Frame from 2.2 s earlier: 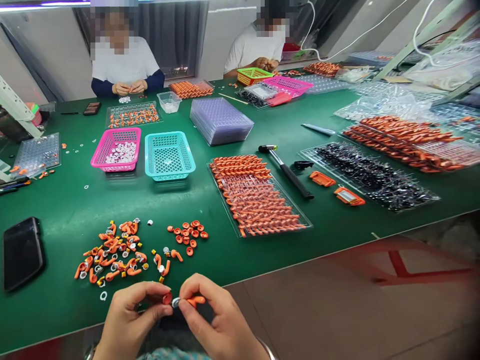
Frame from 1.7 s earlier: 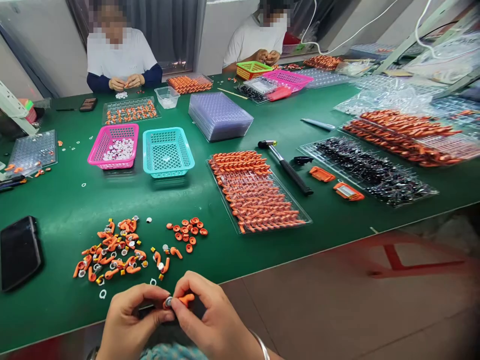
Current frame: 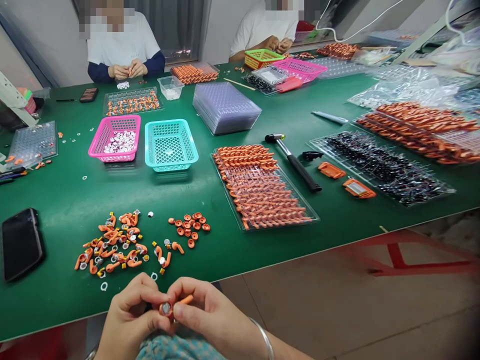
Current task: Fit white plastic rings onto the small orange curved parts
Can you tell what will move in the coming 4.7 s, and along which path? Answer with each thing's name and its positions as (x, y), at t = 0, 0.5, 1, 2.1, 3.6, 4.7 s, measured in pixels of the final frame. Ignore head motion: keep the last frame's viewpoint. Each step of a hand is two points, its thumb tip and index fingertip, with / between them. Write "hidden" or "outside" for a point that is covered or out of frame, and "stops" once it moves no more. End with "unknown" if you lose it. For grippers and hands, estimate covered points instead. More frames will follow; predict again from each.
orange curved earbud shell: (185, 301) (180, 306) (177, 313) (175, 310) (178, 306) (172, 325)
left hand: (172, 318)/(168, 304) (175, 320)/(174, 300) (163, 312)/(171, 309) (179, 315)/(168, 312) (164, 314)/(169, 320) (169, 316)/(177, 305)
right hand: (173, 310)/(170, 305) (174, 319)/(176, 303) (179, 310)/(173, 298) (176, 314)/(173, 312) (172, 316)/(169, 306) (169, 321)/(169, 310)

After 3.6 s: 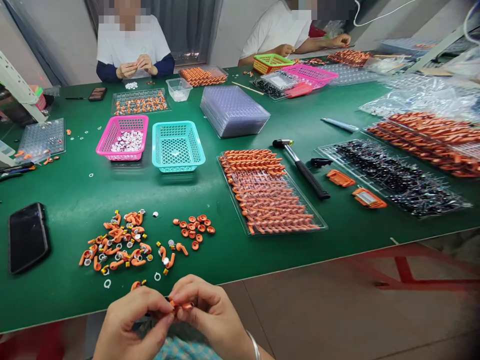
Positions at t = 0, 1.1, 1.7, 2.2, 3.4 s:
orange curved earbud shell: (182, 306) (177, 325) (172, 306) (173, 309) (171, 312)
left hand: (168, 313)/(173, 319) (173, 316)/(182, 304) (162, 305)/(171, 304) (161, 308)/(168, 305) (175, 312)/(171, 341)

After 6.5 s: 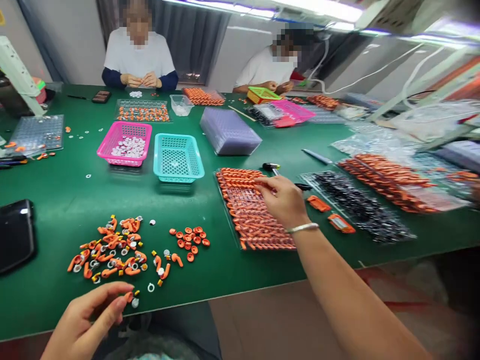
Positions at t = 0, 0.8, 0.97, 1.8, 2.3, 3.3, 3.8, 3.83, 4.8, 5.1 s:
orange curved earbud shell: (166, 271) (165, 292) (167, 293) (170, 313) (183, 322) (184, 335) (210, 297) (210, 296) (190, 287) (187, 292)
white plastic ring: hidden hidden hidden hidden hidden hidden hidden hidden (168, 281) (165, 293)
right hand: (250, 186)/(243, 187) (167, 296)/(165, 292) (170, 296)/(168, 290) (160, 320)/(158, 316) (174, 323)/(168, 332) (170, 349)/(174, 354) (194, 290)/(196, 298) (194, 288)/(196, 296) (179, 282)/(179, 292) (176, 288)/(176, 300)

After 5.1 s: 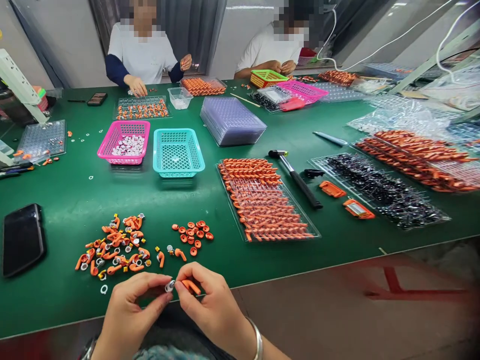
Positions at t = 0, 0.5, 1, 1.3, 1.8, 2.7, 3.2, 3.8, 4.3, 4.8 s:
orange curved earbud shell: (191, 286) (188, 291) (187, 293) (188, 296) (195, 299) (208, 270) (196, 281) (194, 284) (191, 288) (194, 290)
white plastic ring: (169, 288) (169, 291) (169, 294) (169, 297) (177, 299) (188, 266) (176, 277) (173, 282) (171, 287) (175, 291)
round orange cap: (175, 227) (175, 227) (175, 227) (175, 227) (175, 227) (181, 253) (170, 275) (168, 283) (167, 288) (172, 291)
left hand: (168, 293)/(174, 283) (165, 295)/(173, 289) (165, 295)/(174, 289) (164, 305)/(167, 283) (172, 302)/(172, 290) (180, 255)/(185, 248) (173, 286)/(166, 269) (172, 290)/(163, 275) (170, 294)/(160, 280) (173, 296)/(167, 290)
right hand: (179, 282)/(180, 294) (177, 288)/(178, 300) (177, 293)/(176, 302) (176, 297)/(175, 304) (182, 298)/(183, 305) (194, 264)/(195, 272) (182, 278)/(186, 286) (179, 282)/(184, 290) (176, 287)/(182, 296) (176, 292)/(173, 293)

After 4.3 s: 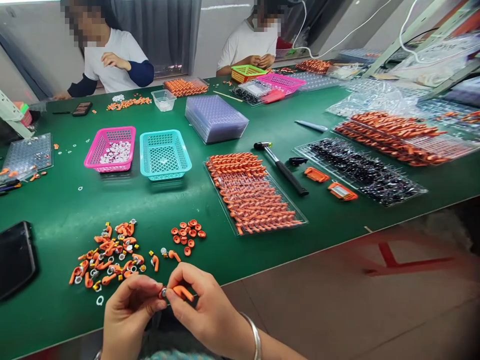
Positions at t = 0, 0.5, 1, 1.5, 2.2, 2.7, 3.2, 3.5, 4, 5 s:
orange curved earbud shell: (183, 292) (185, 293) (190, 313) (179, 291) (179, 298) (177, 302) (171, 315) stops
white plastic ring: (163, 293) (167, 296) (164, 297) (161, 297) (161, 298) (163, 304) hidden hidden hidden hidden
round orange cap: (161, 294) (164, 297) (162, 298) (160, 299) (159, 299) (162, 305) hidden hidden hidden hidden
left hand: (164, 300)/(152, 287) (166, 302)/(158, 297) (165, 318)/(165, 321) (165, 304)/(163, 294) (164, 307)/(159, 293) (168, 311)/(166, 300) (171, 320)/(173, 306) (174, 325)/(173, 305) (159, 312)/(168, 308) (159, 325)/(173, 321)
right hand: (168, 293)/(174, 301) (167, 297)/(165, 299) (170, 323)/(175, 316) (169, 301)/(171, 292) (172, 299)/(165, 301) (175, 303)/(168, 306) (168, 312)/(164, 314) (173, 320)/(166, 313) (175, 318)/(170, 301) (174, 335)/(174, 312)

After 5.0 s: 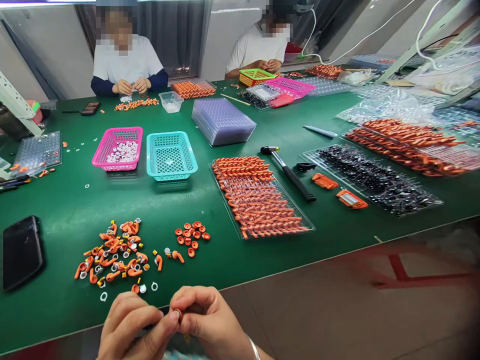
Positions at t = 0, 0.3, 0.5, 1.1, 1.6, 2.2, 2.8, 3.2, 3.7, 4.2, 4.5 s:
orange curved earbud shell: (179, 314) (179, 316) (179, 316) (178, 315) (179, 325) (181, 323) (171, 308) stops
round orange cap: hidden hidden hidden hidden hidden (178, 301) (182, 306) (182, 312) (182, 315) hidden hidden
left hand: (164, 322)/(178, 318) (163, 324)/(176, 318) (161, 322)/(175, 318) (163, 319)/(171, 317) (177, 324)/(167, 322) (175, 322)/(173, 314) (162, 312)/(168, 307) (159, 314)/(162, 316) (165, 312)/(171, 316) (165, 311)/(170, 319) (167, 308)/(167, 314)
right hand: (178, 333)/(178, 310) (178, 336)/(180, 313) (177, 335)/(178, 312) (179, 331)/(176, 309) (173, 330)/(167, 330) (177, 305)/(174, 301) (172, 316)/(172, 303) (173, 313)/(174, 308) (174, 314)/(173, 311) (176, 312)/(172, 312) (176, 314)/(172, 315)

